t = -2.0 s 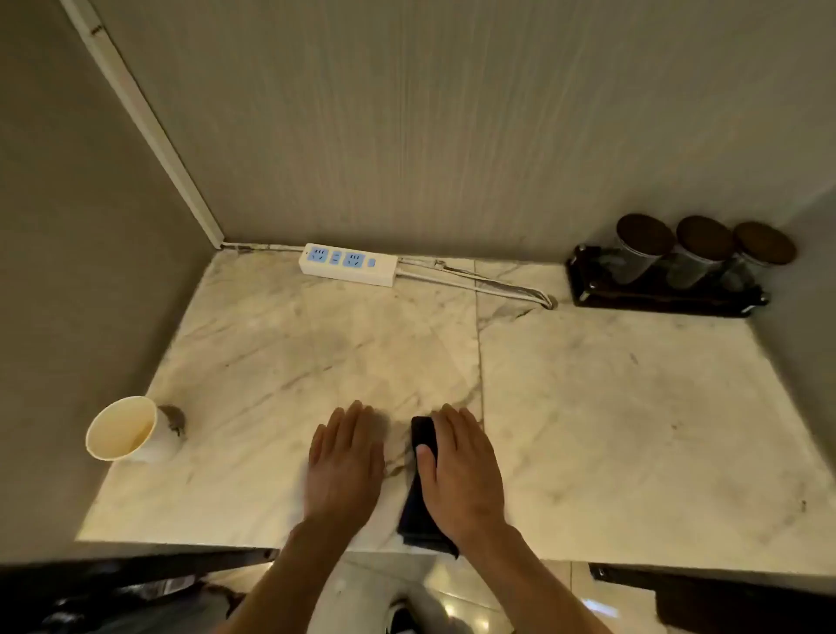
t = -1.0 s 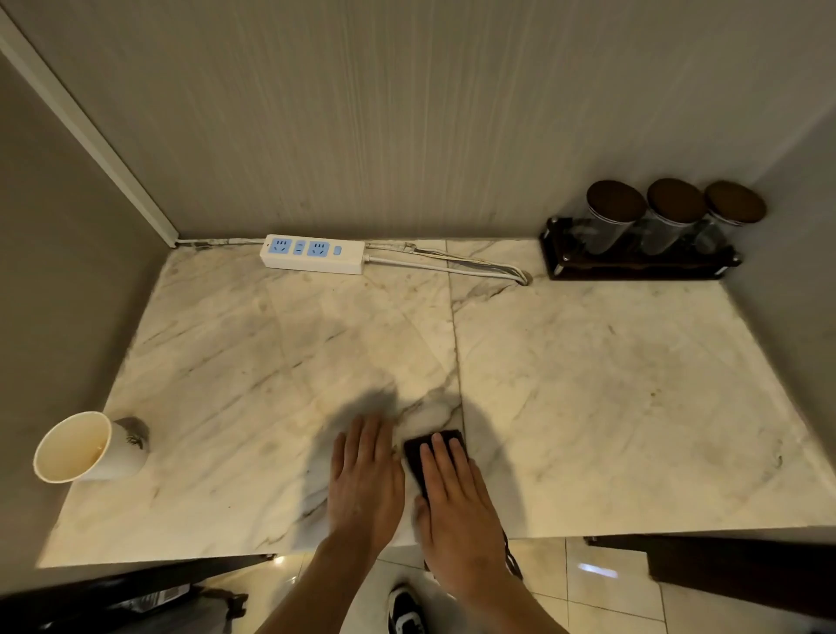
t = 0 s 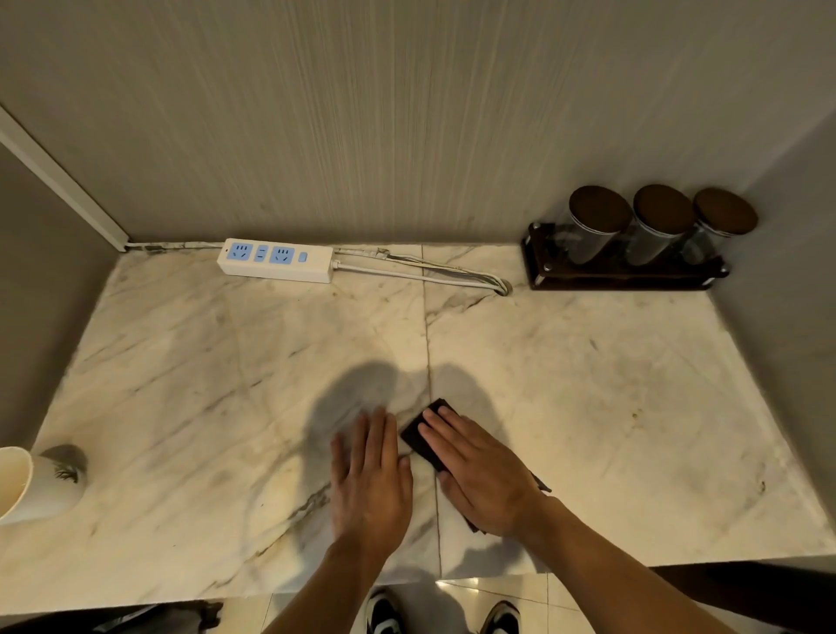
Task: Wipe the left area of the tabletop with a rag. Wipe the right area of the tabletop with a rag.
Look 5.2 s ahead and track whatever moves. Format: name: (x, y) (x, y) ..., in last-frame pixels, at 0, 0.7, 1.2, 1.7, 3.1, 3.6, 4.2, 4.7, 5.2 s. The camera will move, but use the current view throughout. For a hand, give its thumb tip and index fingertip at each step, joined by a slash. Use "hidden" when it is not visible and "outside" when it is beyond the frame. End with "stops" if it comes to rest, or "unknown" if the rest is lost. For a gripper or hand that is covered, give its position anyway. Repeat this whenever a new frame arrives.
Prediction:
dark folded rag: (470, 465) (461, 378) (465, 338) (486, 358) (539, 519) (577, 501) (557, 407) (547, 353) (553, 340)
left hand: (401, 452)/(385, 420) (403, 450)/(387, 419) (402, 449)/(387, 419) (402, 451)/(387, 418) (430, 453)/(412, 417) (488, 455)/(467, 419) stops
right hand: (439, 465)/(426, 419) (433, 376)/(427, 339) (448, 324)/(465, 292) (475, 349)/(508, 324) (513, 512)/(525, 462) (546, 504)/(530, 449) (529, 410)/(515, 366) (524, 345)/(526, 303) (540, 329)/(557, 297)

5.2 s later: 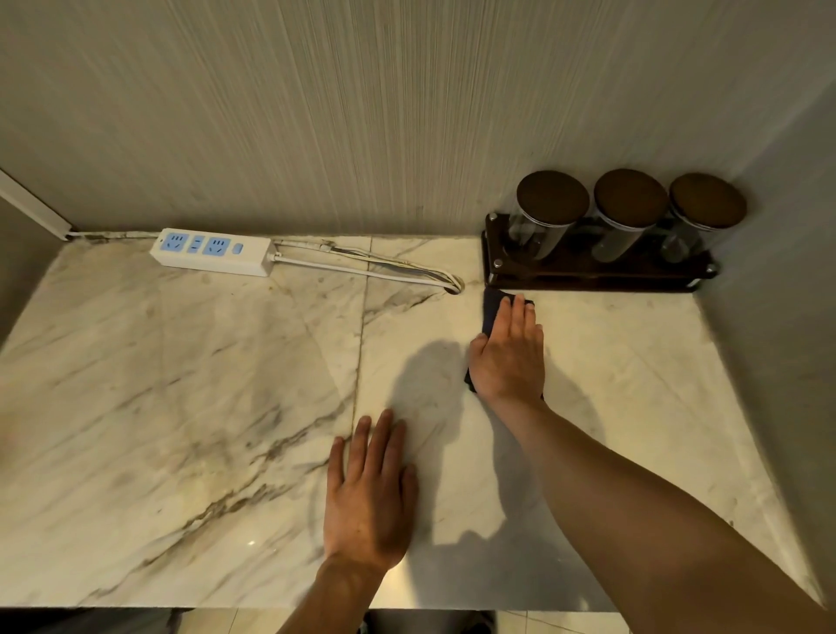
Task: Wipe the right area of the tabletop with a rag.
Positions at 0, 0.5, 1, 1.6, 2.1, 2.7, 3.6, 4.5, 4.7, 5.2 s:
dark folded rag: (502, 345) (510, 380) (521, 457) (538, 544) (575, 556) (571, 465) (557, 353) (579, 367) (588, 386) (606, 449)
left hand: (405, 466)/(397, 427) (406, 468)/(396, 427) (407, 466)/(396, 426) (436, 462)/(425, 422) (482, 469)/(462, 430) (483, 466)/(465, 425) stops
right hand: (486, 333)/(510, 297) (493, 368)/(531, 336) (502, 442)/(544, 414) (510, 533)/(540, 483) (537, 552)/(534, 487) (535, 462)/(526, 406) (533, 342)/(544, 298) (567, 357)/(607, 331) (574, 377)/(616, 351) (595, 437)/(635, 416)

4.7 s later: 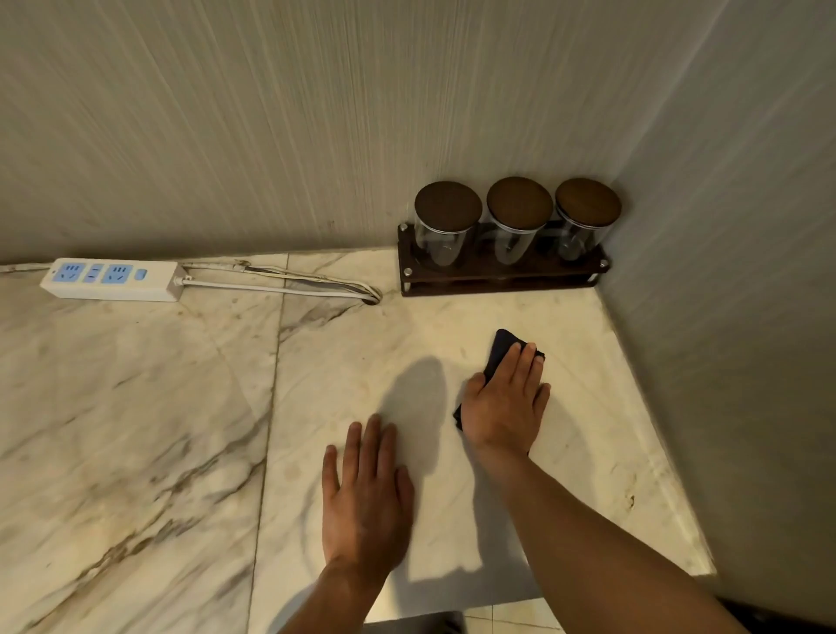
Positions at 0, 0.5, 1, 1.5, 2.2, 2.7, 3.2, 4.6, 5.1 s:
dark folded rag: (500, 383) (517, 441) (534, 508) (565, 550) (582, 484) (562, 403) (544, 342) (595, 392) (618, 463)
left hand: (398, 466)/(385, 435) (400, 467)/(384, 433) (400, 469)/(387, 429) (417, 470)/(402, 428) (476, 471)/(455, 427) (473, 473)/(454, 430) (471, 473)/(456, 431) (469, 470)/(451, 431) (476, 467)/(456, 427)
right hand: (487, 376)/(523, 347) (505, 431)/(542, 407) (518, 497)/(560, 464) (538, 543)/(554, 486) (550, 486)/(527, 432) (531, 406)/(516, 356) (523, 334)/(527, 294) (585, 384)/(618, 356) (610, 452)/(644, 422)

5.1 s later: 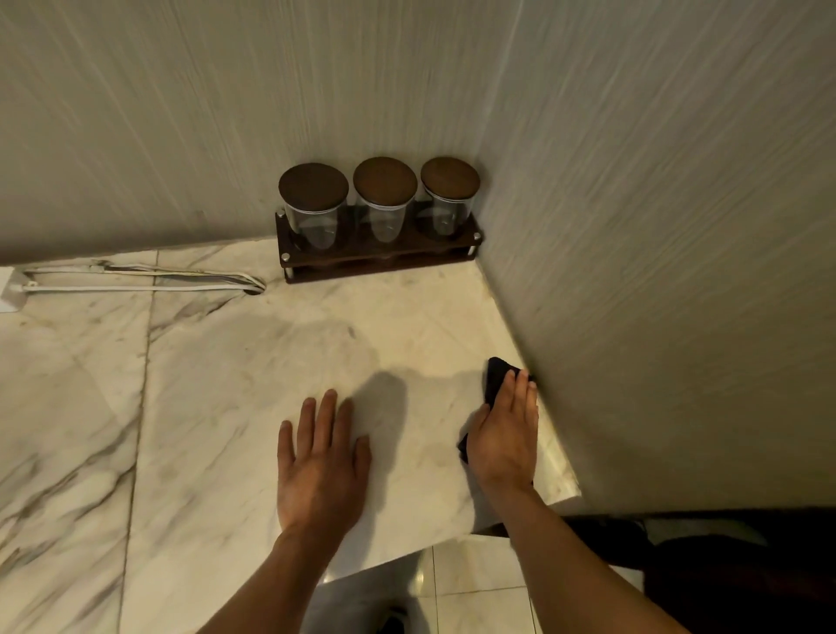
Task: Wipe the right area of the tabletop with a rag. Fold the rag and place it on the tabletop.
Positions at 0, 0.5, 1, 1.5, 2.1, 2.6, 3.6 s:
dark folded rag: (498, 414) (519, 467) (510, 554) outside outside outside (33, 570)
left hand: (362, 438)/(345, 404) (360, 441)/(341, 398) (312, 527)/(295, 469) outside/(132, 589) outside outside outside
right hand: (489, 405)/(517, 374) (513, 459)/(541, 421) (502, 554)/(519, 494) outside/(323, 575) outside (104, 608)/outside (79, 486)/(65, 478)

